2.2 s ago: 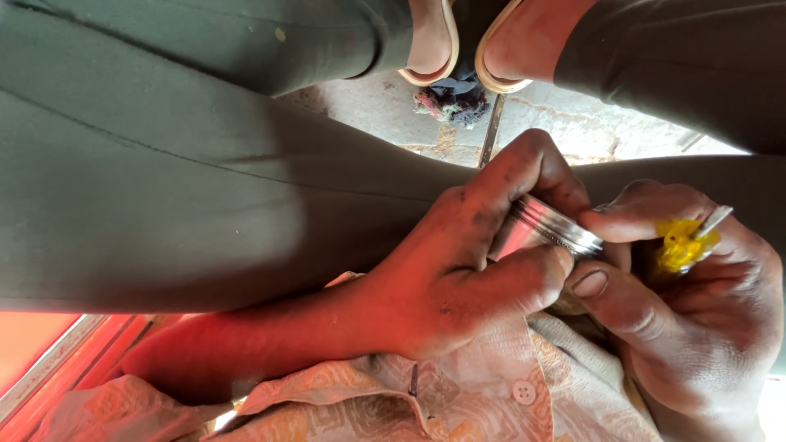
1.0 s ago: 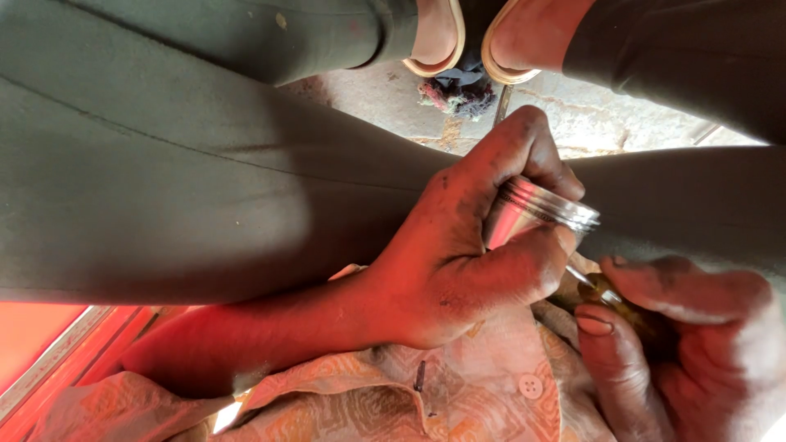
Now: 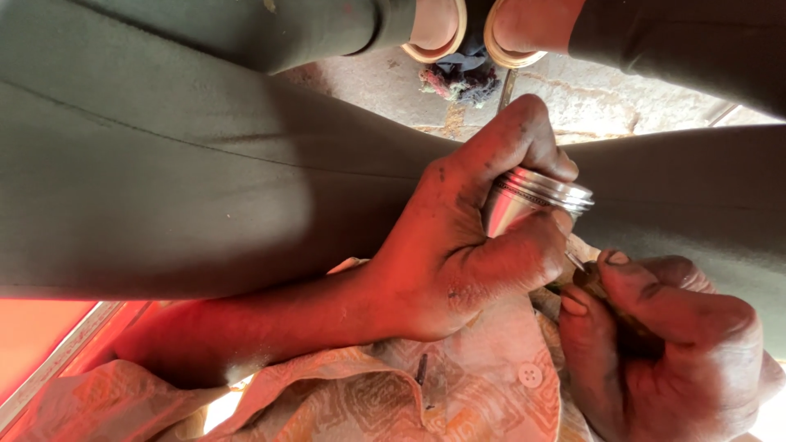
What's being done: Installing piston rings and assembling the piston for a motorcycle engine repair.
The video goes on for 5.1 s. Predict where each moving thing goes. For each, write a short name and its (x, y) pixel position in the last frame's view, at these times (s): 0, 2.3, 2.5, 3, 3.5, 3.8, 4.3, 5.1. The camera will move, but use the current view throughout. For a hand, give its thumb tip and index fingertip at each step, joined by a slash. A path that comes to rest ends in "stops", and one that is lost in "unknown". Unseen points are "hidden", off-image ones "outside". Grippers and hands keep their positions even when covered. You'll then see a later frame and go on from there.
silver metal piston: (536, 206) (551, 235) (551, 238) (547, 240) (552, 241) (550, 237) (563, 215) (551, 196)
yellow-handled screwdriver: (614, 307) (696, 224) (692, 249) (647, 327) (639, 327) (621, 323) (632, 290) (639, 326)
left hand: (546, 238)/(549, 197) (573, 256)/(576, 227) (568, 263)/(569, 236) (565, 231)/(535, 234) (558, 231)/(537, 230) (560, 232)/(530, 236) (555, 207)/(541, 216) (575, 215)/(549, 216)
right hand: (579, 291)/(638, 275) (644, 249)/(652, 218) (673, 254)/(665, 220) (643, 309)/(671, 273) (606, 304)/(617, 288) (597, 303)/(597, 290) (585, 290)/(599, 265) (602, 303)/(639, 282)

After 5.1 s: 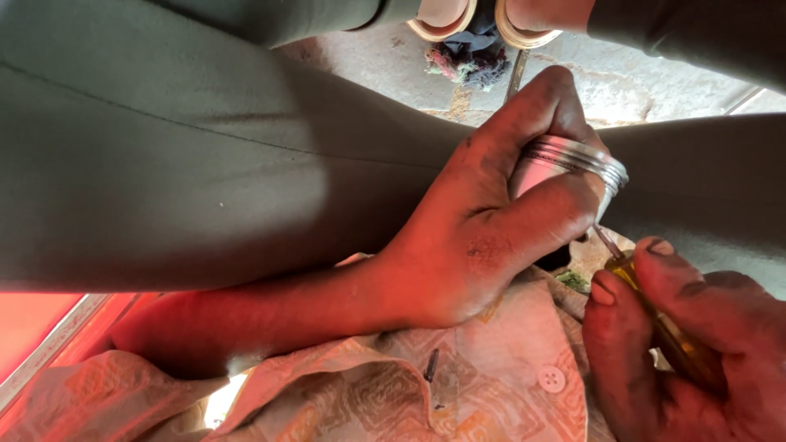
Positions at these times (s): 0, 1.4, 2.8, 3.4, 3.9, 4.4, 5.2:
silver metal piston: (567, 174) (587, 204) (574, 207) (566, 234) (612, 281) (619, 204) (598, 192)
yellow-handled screwdriver: (657, 313) (659, 291) (731, 241) (771, 368) outside (761, 304) (666, 313)
left hand: (593, 194)/(565, 196) (619, 238)/(627, 162) (574, 192)/(581, 207) (561, 265)/(620, 227) (553, 339)/(625, 259) (608, 293)/(684, 146) (588, 251)/(644, 157)
right hand: (618, 289)/(658, 267) (638, 344)/(633, 322) (634, 374)/(622, 361) (651, 358)/(636, 356) (684, 341)/(668, 330) (736, 338)/(762, 279) (606, 284)/(617, 267)

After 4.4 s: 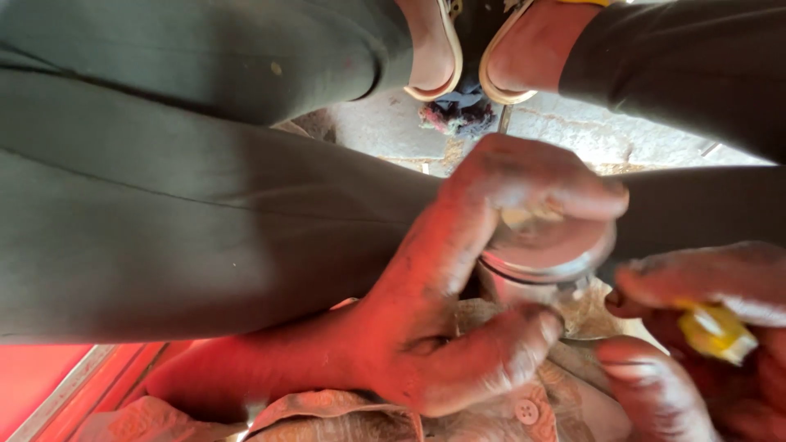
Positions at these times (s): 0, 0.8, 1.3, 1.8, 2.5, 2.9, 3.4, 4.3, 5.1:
silver metal piston: (547, 252) (537, 239) (536, 218) (517, 219) (495, 236) (494, 234) (496, 237) (548, 256) (535, 272)
yellow-handled screwdriver: (716, 333) (626, 342) (626, 319) (617, 299) (615, 313) (619, 307) (640, 296) (681, 273) (673, 310)
left hand: (544, 327)/(590, 206) (529, 290)/(576, 208) (510, 228)/(554, 182) (494, 169)/(532, 176) (551, 192)/(545, 211) (564, 229)/(539, 236) (567, 205)/(542, 224) (497, 248)/(575, 231) (552, 299)/(573, 261)
right hand: (694, 365)/(717, 308) (572, 314)/(582, 299) (598, 289)/(616, 277) (577, 272)/(602, 248) (558, 284)/(580, 265) (551, 287)/(566, 275) unknown

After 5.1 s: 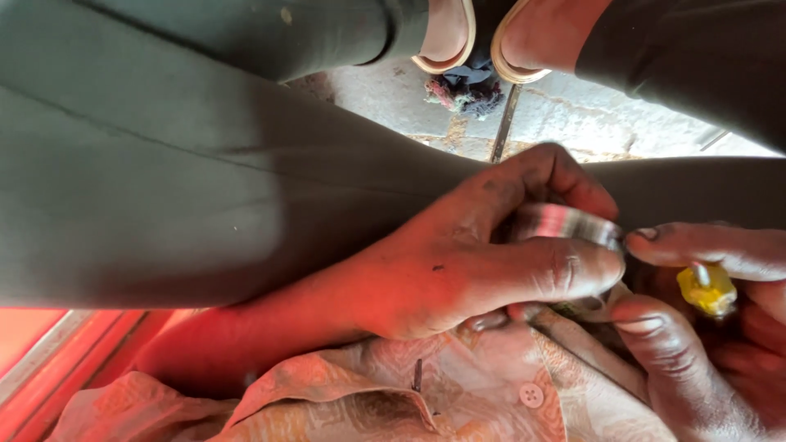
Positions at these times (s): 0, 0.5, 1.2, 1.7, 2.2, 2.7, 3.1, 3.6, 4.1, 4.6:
silver metal piston: (567, 246) (547, 236) (549, 233) (549, 216) (554, 244) (568, 251) (577, 245) (575, 232) (589, 192) (552, 194)
yellow-handled screwdriver: (706, 289) (627, 327) (640, 337) (632, 322) (675, 317) (700, 278) (709, 260) (729, 272) (697, 308) (676, 320)
left hand: (591, 272)/(606, 236) (585, 254)/(567, 262) (575, 242)/(556, 259) (569, 237)/(558, 240) (561, 220)/(554, 254) (602, 256)/(594, 253) (568, 264)/(567, 245) (577, 290)/(579, 236) (563, 251)/(589, 175) (565, 215)/(559, 167)
right hand: (624, 310)/(650, 243) (609, 316)/(644, 283) (614, 308)/(632, 285) (593, 305)/(571, 278) (615, 311)/(656, 267) (606, 290)/(636, 228) (609, 276)/(634, 232) (618, 277)/(644, 233) (600, 259)/(638, 219) (589, 275)/(592, 229)

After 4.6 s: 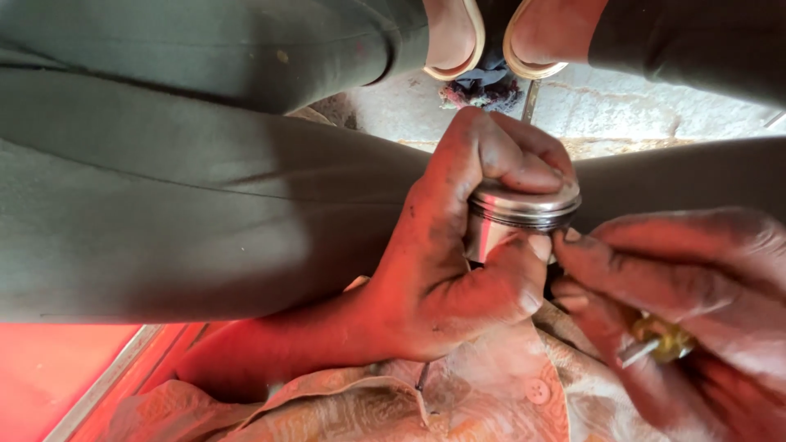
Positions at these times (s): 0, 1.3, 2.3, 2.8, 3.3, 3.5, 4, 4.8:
silver metal piston: (522, 219) (504, 245) (519, 276) (532, 282) (541, 285) (542, 280) (537, 267) (542, 248)
yellow-handled screwdriver: (661, 339) (609, 320) (687, 330) (678, 383) (662, 377) (646, 390) (766, 289) (667, 337)
left hand: (537, 238)/(525, 193) (524, 277)/(518, 270) (513, 288)/(540, 268) (526, 303)/(544, 276) (532, 332)/(540, 270) (532, 325)/(543, 266) (522, 325)/(541, 246) (510, 317)/(529, 228)
right hand: (577, 291)/(574, 247) (585, 331)/(600, 302) (593, 321)/(616, 252) (611, 349)/(600, 294) (578, 381)/(590, 314) (577, 370)/(581, 316) (678, 323)/(697, 299) (571, 309)/(611, 269)

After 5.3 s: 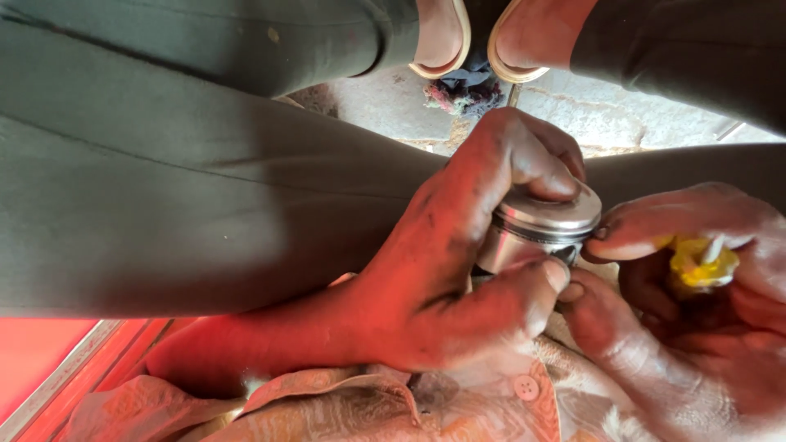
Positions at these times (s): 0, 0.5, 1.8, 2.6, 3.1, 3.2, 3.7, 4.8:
silver metal piston: (540, 230) (539, 232) (563, 181) (547, 228) (542, 232) (539, 232) (541, 230) (574, 278)
yellow-handled screwdriver: (703, 264) (681, 310) (716, 210) (719, 346) (662, 321) (658, 321) (658, 320) (639, 285)
left hand: (530, 296)/(546, 216) (523, 277)/(537, 212) (564, 255)/(565, 178) (566, 282)/(566, 192) (536, 270)/(563, 202) (534, 268)/(563, 203) (489, 270)/(567, 185) (589, 317)/(713, 114)
right hand: (583, 285)/(625, 226) (576, 287)/(613, 240) (626, 240)/(634, 243) (604, 268)/(656, 234) (576, 265)/(614, 237) (570, 266)/(614, 241) (565, 273)/(607, 238) (602, 275)/(644, 246)

